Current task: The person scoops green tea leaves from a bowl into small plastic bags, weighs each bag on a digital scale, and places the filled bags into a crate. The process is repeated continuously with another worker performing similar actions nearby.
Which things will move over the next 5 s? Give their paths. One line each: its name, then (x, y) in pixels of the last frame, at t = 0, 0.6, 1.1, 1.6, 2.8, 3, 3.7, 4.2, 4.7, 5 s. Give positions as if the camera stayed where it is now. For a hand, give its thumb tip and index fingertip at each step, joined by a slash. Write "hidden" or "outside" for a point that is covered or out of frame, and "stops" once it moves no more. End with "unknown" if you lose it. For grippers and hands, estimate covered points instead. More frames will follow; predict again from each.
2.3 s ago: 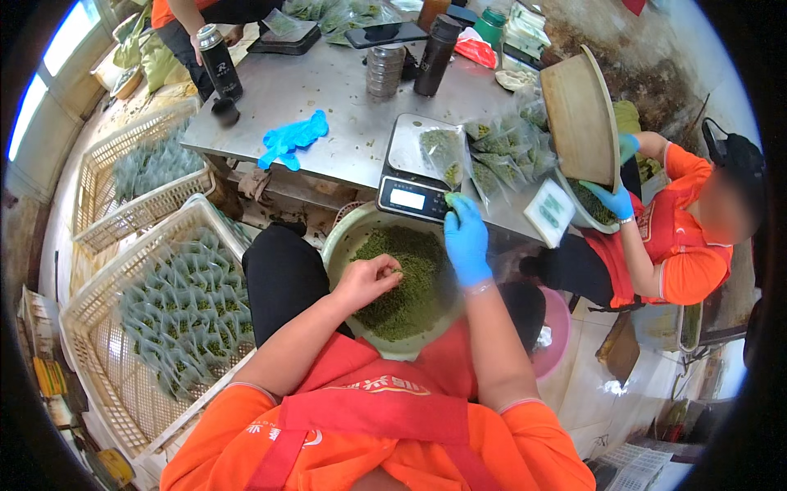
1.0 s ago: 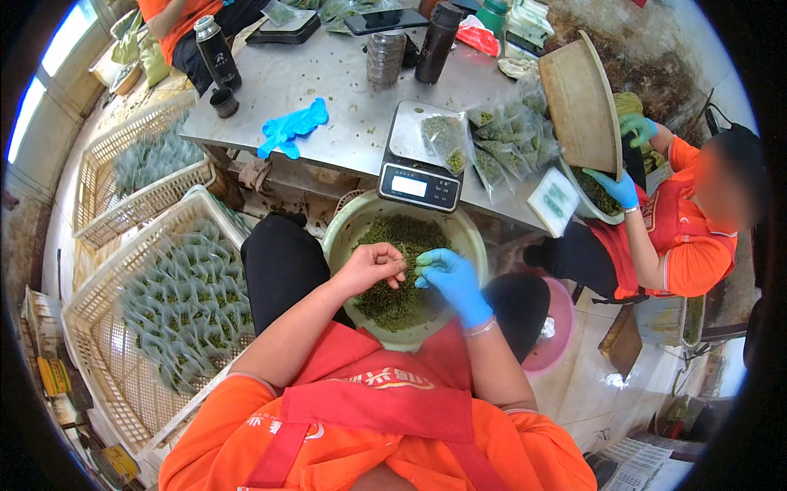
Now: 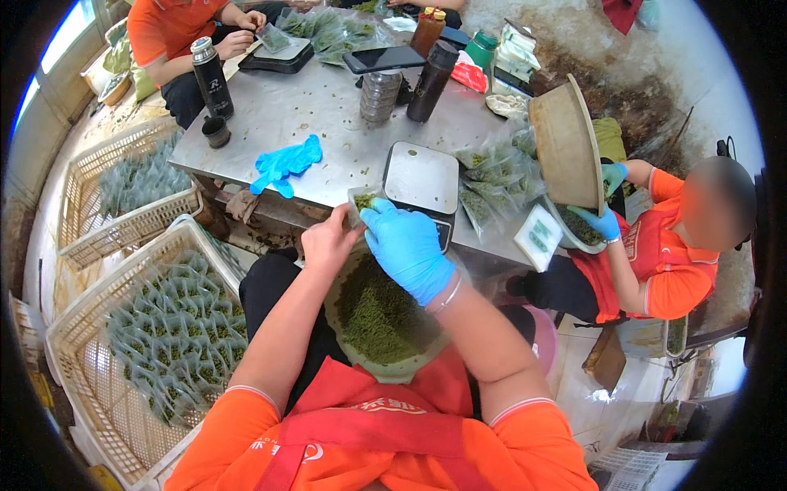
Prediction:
small clear bag of greens: (364, 205) (364, 219) (350, 203) (199, 248) hidden hidden hidden hidden hidden hidden
small clear bag of greens: hidden hidden (472, 147) (418, 187) stops
small green sprig: hidden hidden hidden hidden hidden (388, 311) (416, 216) (420, 217) (413, 253) (399, 294)
left hand: (357, 231)/(346, 208) (358, 236)/(351, 205) (359, 217)/(336, 200) (196, 267)/(195, 254) (230, 334)/(222, 317) (362, 315)/(363, 302) (381, 300)/(384, 291) (380, 300)/(382, 290) (380, 304)/(380, 274) (385, 309)/(386, 289)
right hand: (374, 228)/(370, 219) (368, 242)/(356, 228) (473, 146)/(472, 134) (433, 264)/(431, 247) (372, 329)/(372, 327) (387, 313)/(386, 307) (411, 250)/(414, 230) (419, 264)/(422, 246) (416, 281)/(418, 269) (419, 293)/(416, 286)

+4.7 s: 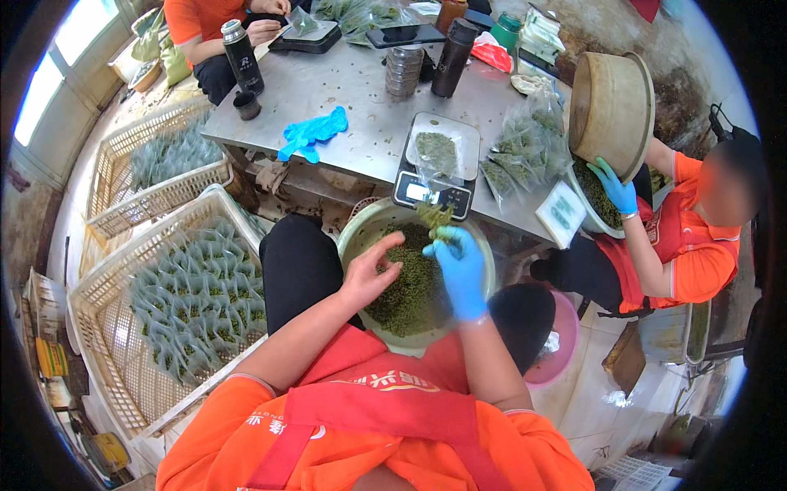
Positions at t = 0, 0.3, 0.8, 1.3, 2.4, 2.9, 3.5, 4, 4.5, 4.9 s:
small green sprig: (433, 216) (418, 258) (419, 238) (443, 187) (449, 180) (451, 175) (449, 171) (446, 170) hidden hidden
left hand: (400, 267)/(400, 237) (404, 274)/(407, 255) (394, 261)/(400, 255) (398, 269)/(403, 263) (400, 277)/(403, 271) (402, 279)/(405, 273) (402, 281)/(405, 275) (402, 281)/(405, 274) (392, 268)/(395, 260) (396, 292)/(409, 262)
right hand: (435, 245)/(438, 233) (437, 257)/(435, 250) (444, 235)/(445, 226) (447, 206)/(450, 195) (444, 215)/(445, 189) (458, 206)/(458, 194) (451, 181)/(453, 178) (446, 191)/(448, 170) (372, 320)/(387, 322) (410, 283)/(408, 277)

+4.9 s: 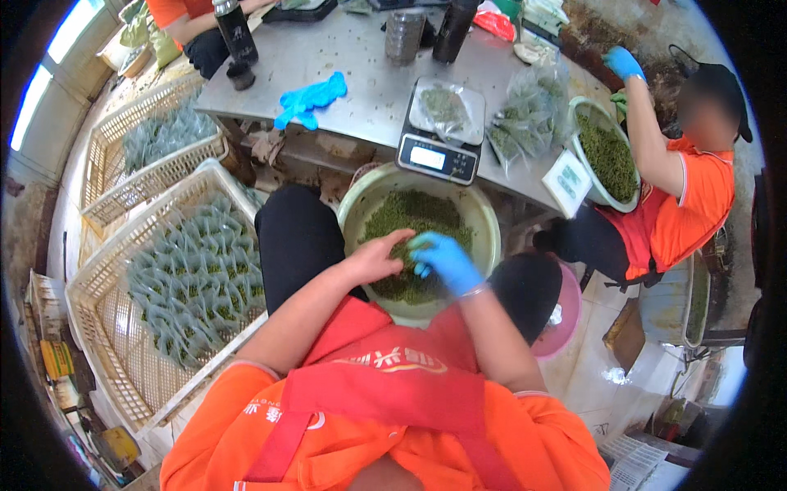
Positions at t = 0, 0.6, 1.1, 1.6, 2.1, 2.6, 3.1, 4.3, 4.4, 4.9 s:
small green sprig: (407, 250) (428, 229) (416, 227) (410, 236) (436, 251) (455, 136) (455, 136) (464, 166) (458, 175) (429, 219)
left hand: (399, 261)/(412, 230) (416, 245)/(419, 238) (406, 232)/(409, 222) (405, 233)/(406, 236) (389, 230)/(387, 232) (394, 238)/(392, 240) (398, 230)/(404, 230) (390, 184)/(391, 180) (392, 185)/(393, 181) (421, 224)/(422, 225)
right hand: (414, 252)/(411, 246) (439, 226)/(432, 218) (428, 226)/(424, 222) (414, 233)/(412, 216) (442, 248)/(435, 243) (470, 177)/(457, 170) (525, 246)/(522, 238) (463, 174)/(465, 167) (459, 181)/(461, 174) (438, 216)/(437, 209)

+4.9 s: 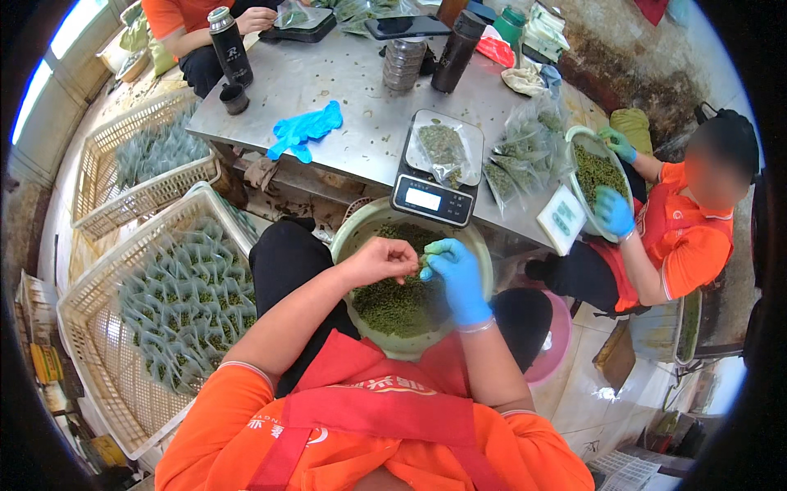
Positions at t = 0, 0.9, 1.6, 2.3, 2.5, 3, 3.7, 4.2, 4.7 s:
small clear bag of greens: (441, 149) (434, 136) (392, 181) (365, 180) (368, 183) (329, 189) (123, 385) (157, 377) hidden
small clear bag of greens: (502, 187) (502, 187) (502, 187) (497, 179) (504, 176) (450, 153) stops
left hand: (414, 265)/(414, 265) (385, 205)/(379, 186) (375, 202)/(376, 168) (376, 194)/(348, 169) (380, 194)/(353, 171) (319, 188)/(323, 175) (128, 382)/(127, 391) (169, 376)/(147, 371) (378, 289)/(378, 277)
right hand: (431, 257)/(430, 250) (439, 173)/(437, 161) (390, 209)/(384, 194) (507, 187)/(506, 176) (524, 182)/(519, 168) (480, 213)/(481, 196) (397, 321)/(397, 314) (395, 295)/(395, 276) (416, 281)/(416, 273)

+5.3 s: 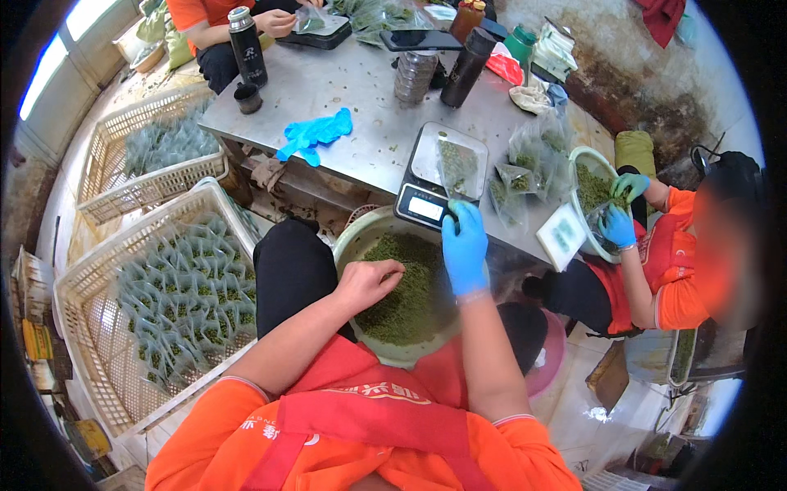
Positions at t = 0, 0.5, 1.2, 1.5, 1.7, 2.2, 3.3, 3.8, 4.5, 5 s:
small clear bag of greens: (456, 164) (456, 164) (456, 164) (456, 164) (456, 164) (456, 164) (456, 164) (454, 157) (393, 188) (374, 185)
small green sprig: (453, 206) (461, 192) (407, 273) (417, 277) hidden hidden hidden hidden hidden hidden
left hand: (398, 277)/(400, 269) (399, 279)/(402, 270) (401, 280)/(400, 272) (401, 286)/(396, 283) (402, 294)/(399, 289) (404, 278)/(409, 257) (407, 305)/(406, 294) (381, 201)/(375, 186) (378, 215)/(378, 178) (384, 196)/(358, 173)
right hand: (450, 218)/(454, 199) (456, 217)/(463, 198) (411, 275)/(410, 265) (422, 276)/(420, 270) (425, 271)/(427, 263) (425, 261)/(423, 258) (457, 231)/(458, 215) (446, 180)/(448, 175) (387, 218)/(382, 209) (512, 170)/(520, 159)

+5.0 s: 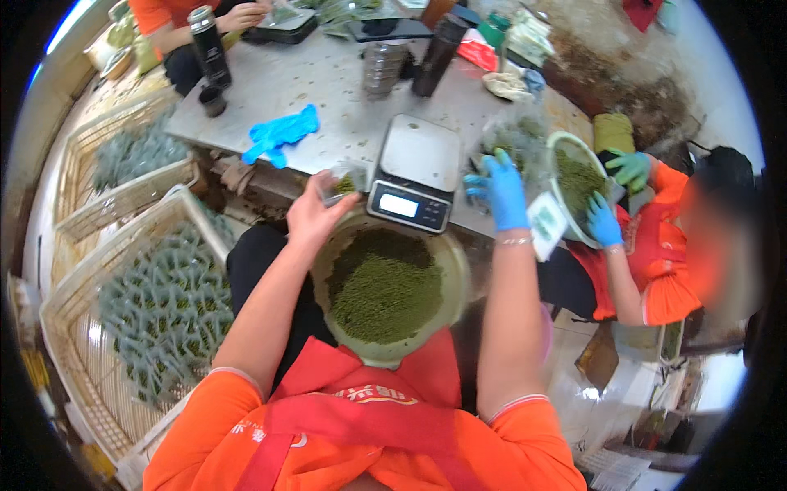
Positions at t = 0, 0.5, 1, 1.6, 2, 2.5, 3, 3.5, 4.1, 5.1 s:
small clear bag of greens: (343, 184) (270, 196) (107, 374) hidden hidden hidden hidden hidden hidden hidden
small clear bag of greens: (494, 162) (415, 153) (420, 158) stops
small green sprig: hidden hidden hidden hidden (383, 294) (423, 179) (425, 187) (427, 192) (387, 272) (421, 187)
left hand: (355, 195)/(328, 172) (259, 210)/(252, 192) (108, 366)/(104, 373) (192, 311)/(184, 296) (373, 309)/(381, 284) (372, 298)/(374, 283) (377, 275)/(381, 256) (374, 278)/(377, 266) (378, 282)/(381, 264) (380, 292)/(376, 281)
right hand: (488, 160)/(496, 149) (421, 184)/(427, 161) (369, 285)/(363, 270) (364, 312)/(364, 308) (398, 292)/(398, 279) (419, 200)/(422, 179) (405, 248)/(407, 234) (422, 208)/(424, 193) (390, 274)/(393, 267) (409, 217)/(417, 200)

